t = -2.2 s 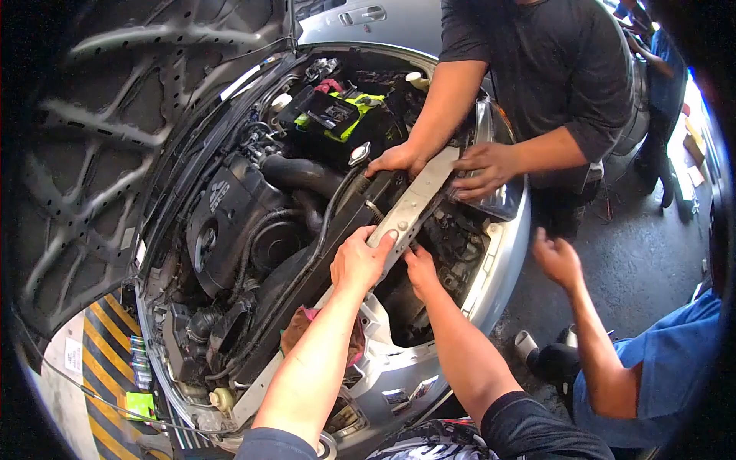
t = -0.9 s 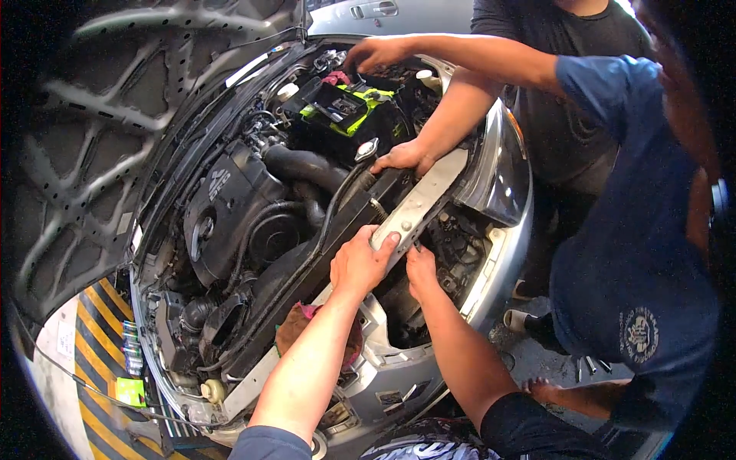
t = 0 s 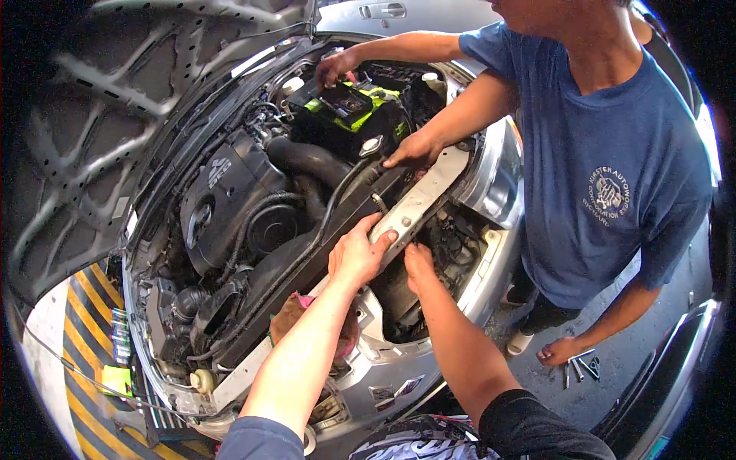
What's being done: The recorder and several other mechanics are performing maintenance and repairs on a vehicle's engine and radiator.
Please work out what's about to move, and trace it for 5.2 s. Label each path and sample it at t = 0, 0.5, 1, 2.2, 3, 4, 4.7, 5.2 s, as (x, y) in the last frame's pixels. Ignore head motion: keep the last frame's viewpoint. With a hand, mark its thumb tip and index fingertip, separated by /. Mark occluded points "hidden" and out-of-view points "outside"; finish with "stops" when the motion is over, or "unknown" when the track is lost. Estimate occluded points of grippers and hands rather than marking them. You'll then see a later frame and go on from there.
left hand: (392, 232)/(375, 218) (391, 238)/(378, 221) (390, 241)/(380, 212) (387, 248)/(388, 220) (307, 308)/(297, 285) (300, 299)/(274, 275) (297, 299)/(260, 278) (316, 300)/(273, 280)
right hand: (404, 243)/(403, 239) (403, 245)/(408, 250) (411, 242)/(410, 252) (396, 182)/(411, 161) (429, 201)/(436, 177) (521, 385)/(524, 377) (535, 237)/(531, 224) (481, 142)/(474, 134)

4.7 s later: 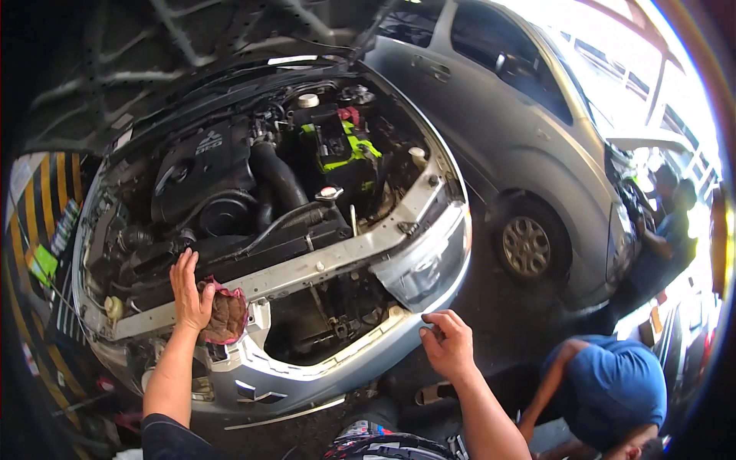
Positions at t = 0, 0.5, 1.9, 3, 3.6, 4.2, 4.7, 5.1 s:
metal bolt: hidden hidden (331, 102) (355, 118) (389, 189) (366, 221) (359, 239) (355, 249)
left hand: (212, 284)/(194, 253) (226, 293)/(202, 259) (338, 112)/(329, 99) (384, 213)/(376, 206) (385, 207)/(379, 203) (360, 246)/(352, 250) (367, 248)/(360, 251) (335, 159)/(332, 160)
right hand: (424, 332)/(426, 319) (418, 233)/(415, 223) (340, 106)/(329, 98) (363, 120)/(350, 117) (396, 180)/(387, 181) (350, 212)/(356, 214) (359, 236)/(359, 241) (341, 247)/(343, 252)

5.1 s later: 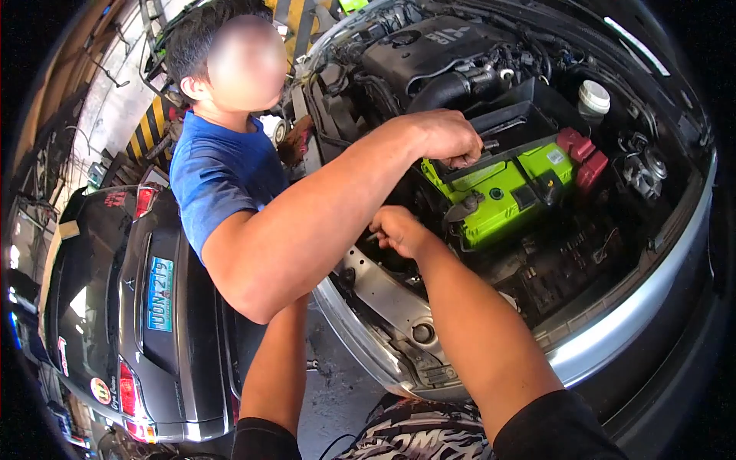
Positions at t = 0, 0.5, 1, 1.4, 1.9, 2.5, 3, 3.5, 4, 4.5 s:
left hand: (458, 165)/(449, 161) (443, 165)/(449, 166) (359, 242)/(360, 235) (333, 230)/(326, 215) (362, 221)/(339, 191) (336, 231)/(318, 205) (335, 228)/(322, 207) (342, 205)/(328, 196) (337, 203)/(322, 202) (351, 197)/(336, 196)
right hand: (366, 218)/(365, 222) (351, 222)/(350, 230) (358, 225)/(359, 233) (349, 227)/(350, 232) (368, 221)/(362, 224) (349, 235)/(347, 240) (356, 228)/(354, 234) (357, 226)/(351, 227) (355, 219)/(352, 221) (370, 216)/(370, 215)

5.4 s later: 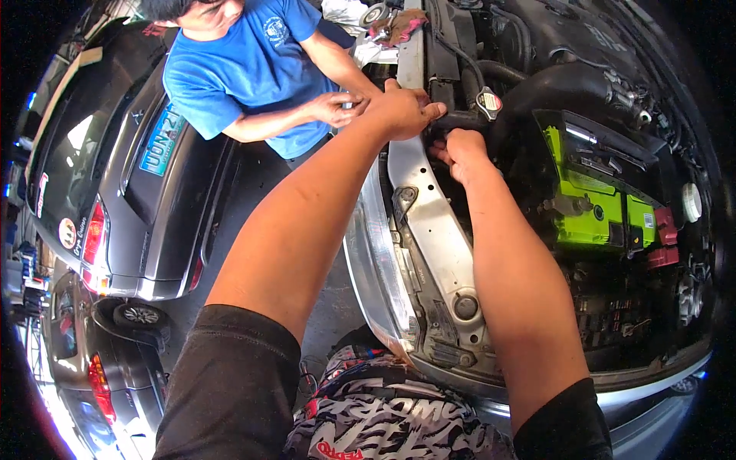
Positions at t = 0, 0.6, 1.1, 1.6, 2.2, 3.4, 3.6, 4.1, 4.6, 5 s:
left hand: (445, 108)/(422, 100) (414, 125)/(422, 120) (396, 122)/(401, 99) (398, 145)/(397, 122) (395, 145)/(397, 122) (437, 130)/(428, 97) (403, 131)/(401, 100) (411, 135)/(408, 108) (418, 141)/(428, 113) (413, 152)/(424, 116)
right hand: (446, 134)/(438, 128) (448, 138)/(440, 139) (441, 137)/(435, 132) (446, 139)/(439, 141) (449, 140)/(439, 142) (448, 135)/(444, 138) (441, 141)/(431, 145) stops

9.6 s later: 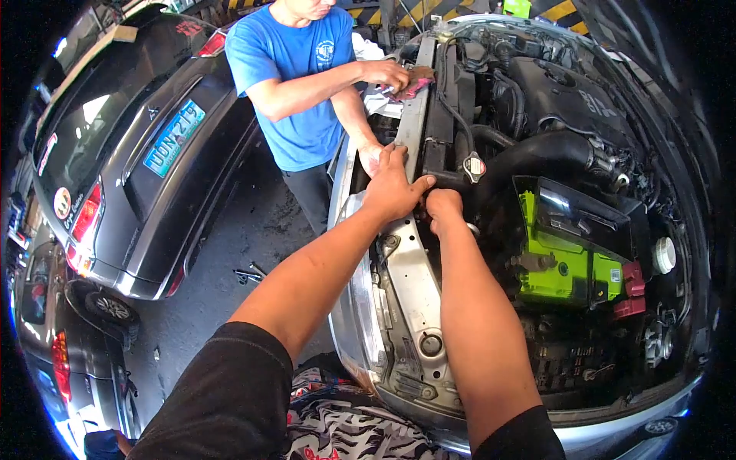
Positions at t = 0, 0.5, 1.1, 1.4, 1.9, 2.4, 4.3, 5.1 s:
left hand: (428, 178)/(399, 147) (431, 180)/(399, 149) (424, 181)/(392, 150) (417, 182)/(385, 150) (434, 182)/(406, 148) (415, 182)/(387, 148) (420, 190)/(402, 159) (421, 197)/(418, 167)
right hand: (428, 189)/(422, 195) (428, 191)/(418, 198) (423, 192)/(414, 199) (413, 192)/(404, 201) (430, 196)/(426, 202) (412, 190)/(410, 200) (421, 192)/(419, 206) (427, 224)/(435, 220)

